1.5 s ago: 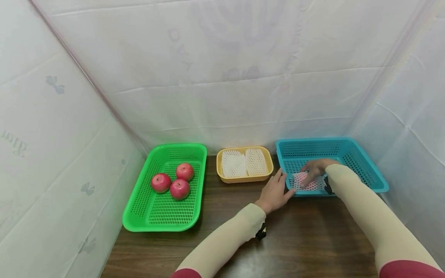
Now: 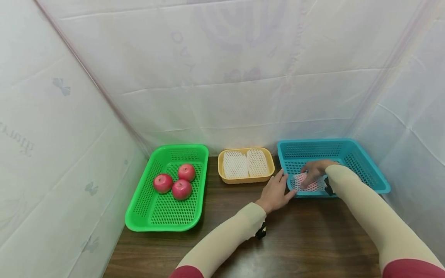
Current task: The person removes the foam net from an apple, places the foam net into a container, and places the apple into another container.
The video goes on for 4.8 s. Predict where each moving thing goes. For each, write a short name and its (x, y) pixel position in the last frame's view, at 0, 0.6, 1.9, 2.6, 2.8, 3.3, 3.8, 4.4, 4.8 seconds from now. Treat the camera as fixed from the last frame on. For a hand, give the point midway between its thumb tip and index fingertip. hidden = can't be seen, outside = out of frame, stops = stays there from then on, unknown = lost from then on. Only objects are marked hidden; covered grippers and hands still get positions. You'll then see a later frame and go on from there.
red apple: (307, 181) (308, 181) (308, 172) (307, 169) (307, 169) (307, 167) (306, 166) (306, 165) (303, 165)
white foam net: (307, 181) (308, 182) (309, 174) (307, 171) (307, 170) (305, 168) (304, 167) (304, 166) (301, 165)
left hand: (287, 182) (286, 183) (283, 183) (278, 182) (275, 182) (268, 183) (263, 183) (258, 183) (253, 183)
right hand: (296, 180) (296, 179) (297, 171) (295, 170) (295, 169) (295, 168) (295, 167) (295, 165) (291, 165)

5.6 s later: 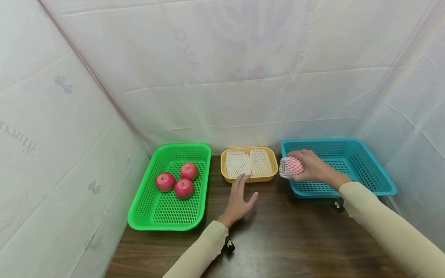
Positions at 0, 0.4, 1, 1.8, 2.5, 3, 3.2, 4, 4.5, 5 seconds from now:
red apple: (296, 166) (287, 171) (276, 176) (263, 183) (255, 190) (252, 194) (251, 195) (249, 196) stops
white foam net: (293, 167) (285, 171) (274, 177) (260, 184) (253, 191) (250, 194) (250, 195) (248, 196) stops
left hand: (249, 185) (244, 186) (239, 188) (234, 188) stops
right hand: (283, 167) (274, 170) (264, 176) (251, 184) (244, 192) (241, 194) (240, 194) (238, 197) stops

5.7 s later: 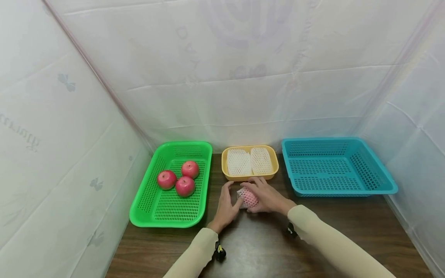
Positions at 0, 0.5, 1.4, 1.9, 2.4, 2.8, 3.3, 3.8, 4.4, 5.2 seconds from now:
white foam net: (250, 198) (253, 204) (254, 205) (254, 205) (254, 204) (254, 205) (255, 204) (257, 205) stops
left hand: (233, 189) (232, 190) (231, 191) (231, 192) (231, 198) (232, 209) (237, 207) (243, 205) stops
right hand: (239, 198) (242, 197) (252, 193) (255, 193) (258, 193) (259, 192) (259, 194) (264, 196) (267, 199) (265, 202)

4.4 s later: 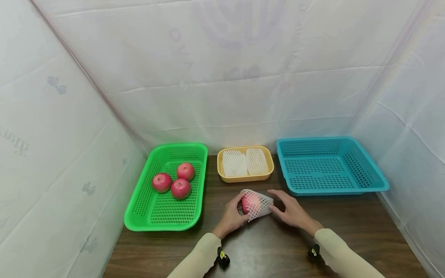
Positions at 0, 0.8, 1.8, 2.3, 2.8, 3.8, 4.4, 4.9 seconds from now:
red apple: (251, 204) (249, 204) (237, 204) (233, 203) stops
white foam net: (257, 205) (256, 204) (250, 198) (249, 195) (253, 179) (250, 152) (254, 157) (255, 158)
left hand: (243, 205) (242, 205) (233, 203) (229, 204) stops
right hand: (263, 200) (262, 203) (257, 191) (255, 186) (262, 174) (254, 158) (256, 161) (255, 164)

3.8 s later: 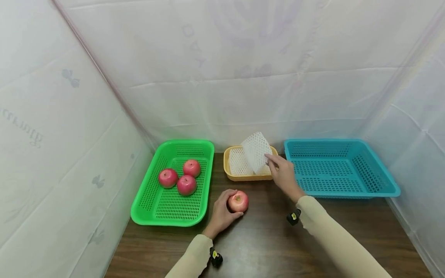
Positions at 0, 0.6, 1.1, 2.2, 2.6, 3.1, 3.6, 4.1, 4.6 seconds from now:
red apple: (238, 202) (238, 202) (238, 201) (238, 202) (239, 202) (238, 202) (237, 200) (234, 191) (226, 180)
white foam net: (257, 151) (261, 157) stops
left hand: (235, 203) (235, 203) (235, 203) (235, 203) (235, 203) (236, 202) (233, 201) (230, 193) (223, 180)
right hand: (261, 158) (262, 161) (262, 164) (248, 168) (248, 168) (248, 172) (247, 177) (244, 181) (236, 183)

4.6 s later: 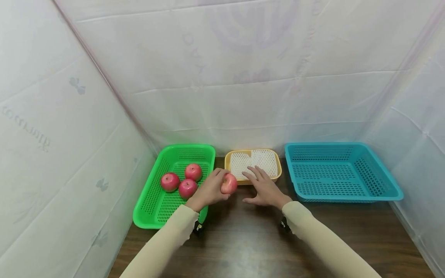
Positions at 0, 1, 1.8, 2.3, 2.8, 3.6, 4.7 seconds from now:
red apple: (227, 184) (199, 168) (186, 167) (181, 166) (177, 163) (176, 162) (177, 167)
left hand: (224, 184) (194, 168) (181, 167) (176, 166) (171, 162) (174, 160) (176, 164)
right hand: (237, 187) (213, 191) (201, 194) stops

